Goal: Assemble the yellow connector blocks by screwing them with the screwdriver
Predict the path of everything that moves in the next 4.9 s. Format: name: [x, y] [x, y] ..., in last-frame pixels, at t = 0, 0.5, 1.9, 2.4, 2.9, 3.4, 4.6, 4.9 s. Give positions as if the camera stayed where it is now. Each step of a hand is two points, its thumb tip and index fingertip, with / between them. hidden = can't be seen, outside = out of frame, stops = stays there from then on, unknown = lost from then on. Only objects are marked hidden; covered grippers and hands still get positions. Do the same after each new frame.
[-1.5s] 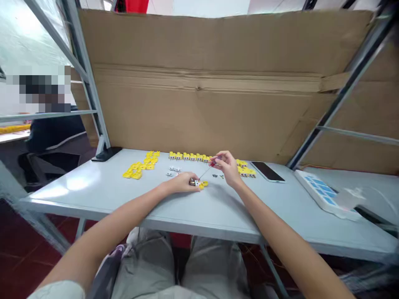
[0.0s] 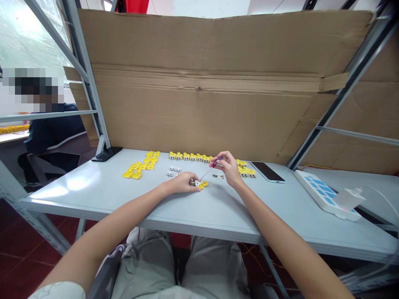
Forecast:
right hand: [217, 161]/[220, 157] [216, 161]/[220, 157] [209, 160]/[209, 155] [208, 160]/[212, 156] [209, 159]/[207, 156] [208, 160]/[210, 156] [202, 164]/[202, 158] [203, 164]/[203, 159]

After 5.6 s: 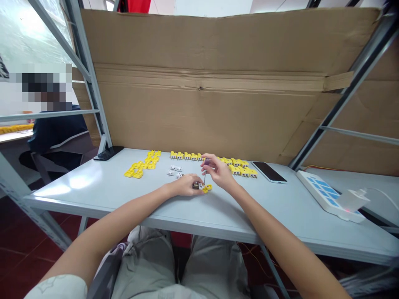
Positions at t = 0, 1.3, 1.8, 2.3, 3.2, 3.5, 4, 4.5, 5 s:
screwdriver with red and purple handle: [206, 169] [237, 183] [237, 183] [237, 182] [240, 185] stops
yellow connector body with metal prongs: [204, 188] [203, 187] [203, 187] [203, 187] [203, 187] [203, 187] [203, 187] [202, 188] [203, 178]
yellow connector cover: [150, 166] [150, 166] [150, 166] [157, 165] [194, 169] [196, 171] [205, 184] [204, 184] [204, 174]
left hand: [204, 194]/[205, 186] [180, 163]/[184, 164] [147, 157]/[150, 155] [159, 169]/[158, 168] [191, 164]/[194, 171] [195, 164]/[197, 173] [198, 174]/[196, 174] [201, 192]/[202, 182] [201, 178]/[200, 170]
right hand: [203, 165]/[200, 158] [232, 180]/[230, 178] [230, 175]/[230, 174] [227, 173]/[228, 172] [200, 171]/[194, 166] [200, 171]/[196, 169] [210, 187]/[207, 185] [206, 186]/[206, 184] [201, 171]/[213, 178]

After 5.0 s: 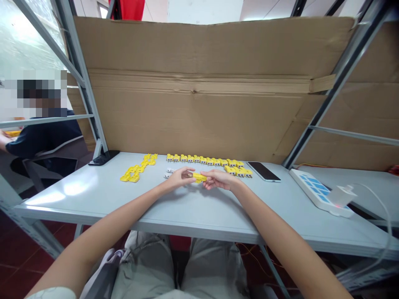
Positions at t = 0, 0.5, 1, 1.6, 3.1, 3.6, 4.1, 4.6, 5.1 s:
screwdriver with red and purple handle: [233, 186] [233, 186] [233, 184] [233, 183] [214, 162] [203, 166] [202, 166] [199, 168] [198, 168]
yellow connector cover: [199, 176] [195, 178] [195, 173] [196, 182] stops
left hand: [197, 180]/[196, 172] [194, 176]/[194, 178] [197, 182]/[194, 173] [198, 187]/[194, 184] [197, 192]/[196, 185] stops
right hand: [198, 173]/[209, 179] [194, 174]/[206, 178] [201, 168]/[202, 173] [229, 182]/[226, 178] [216, 154]/[225, 149] [205, 161]/[213, 154] [205, 161]/[211, 155] [202, 165]/[207, 156] [197, 168]/[198, 156]

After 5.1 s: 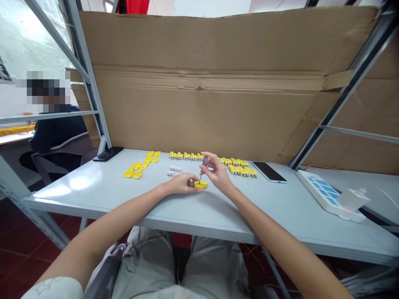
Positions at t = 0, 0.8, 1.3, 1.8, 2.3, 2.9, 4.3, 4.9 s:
right hand: [201, 166]/[202, 154] [206, 160]/[204, 156] [204, 161]/[208, 156] [205, 162]/[208, 156] [206, 161]/[208, 156] stops

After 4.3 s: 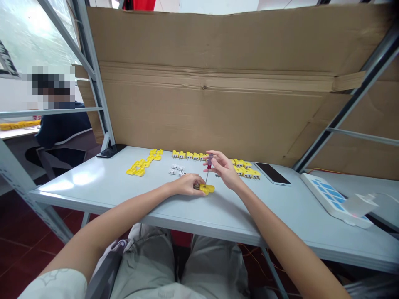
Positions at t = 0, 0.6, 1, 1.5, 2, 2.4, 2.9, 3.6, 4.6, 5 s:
screwdriver with red and purple handle: [209, 168] [210, 167] [211, 169] [235, 179] [236, 183] stops
yellow connector body with metal prongs: [206, 190] [207, 190] [206, 191] [205, 187] [204, 169] [201, 165] stops
yellow connector cover: [206, 189] [207, 189] [207, 189] [206, 185] [205, 168] [201, 164] stops
yellow connector half shell: [157, 159] [157, 159] [157, 159] [157, 159] [157, 159] [157, 159] [157, 159] [157, 159] [162, 159] [191, 164]
left hand: [206, 195]/[206, 187] [206, 196]/[206, 187] [206, 197]/[206, 188] [206, 193]/[208, 181] [206, 172]/[202, 170] [205, 166]/[199, 164] [208, 170]/[204, 166] [194, 159]/[193, 158] [162, 161]/[163, 163] [185, 166]/[185, 168]
right hand: [211, 160]/[208, 155] [211, 159]/[208, 154] [209, 162]/[211, 157] [228, 170]/[228, 167] [234, 165]/[231, 165] [243, 160]/[244, 158] [249, 161]/[251, 163] [231, 157]/[230, 155] [218, 160]/[216, 158] [215, 161]/[212, 159]

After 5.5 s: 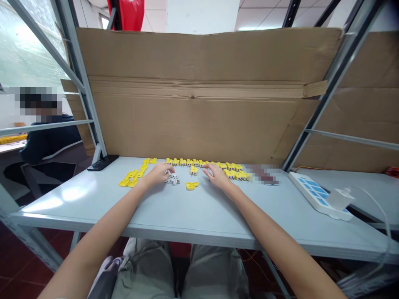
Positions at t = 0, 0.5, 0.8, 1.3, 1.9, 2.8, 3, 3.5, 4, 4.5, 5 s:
white insert with metal prongs: [170, 177] [175, 180] [177, 181] [185, 183] [186, 185] [186, 185] [188, 184] [186, 181] [186, 184] stops
left hand: [167, 173]/[174, 174] [180, 184]/[182, 180] [180, 186]/[182, 181] [187, 187]/[188, 183] [188, 184]/[189, 186] [186, 186]/[190, 187] [187, 185]/[191, 183] [190, 180]/[187, 184] [188, 182]/[186, 184] [189, 190]/[189, 184] [189, 191]/[190, 184]
right hand: [204, 169]/[202, 169] [190, 190]/[187, 184] [191, 189]/[189, 182] [190, 189]/[190, 187] [189, 189]/[188, 186] [189, 189]/[187, 186] [189, 189]/[189, 186] [187, 187]/[187, 181] [211, 170]/[209, 171] [220, 182]/[218, 182] [219, 185]/[216, 186]

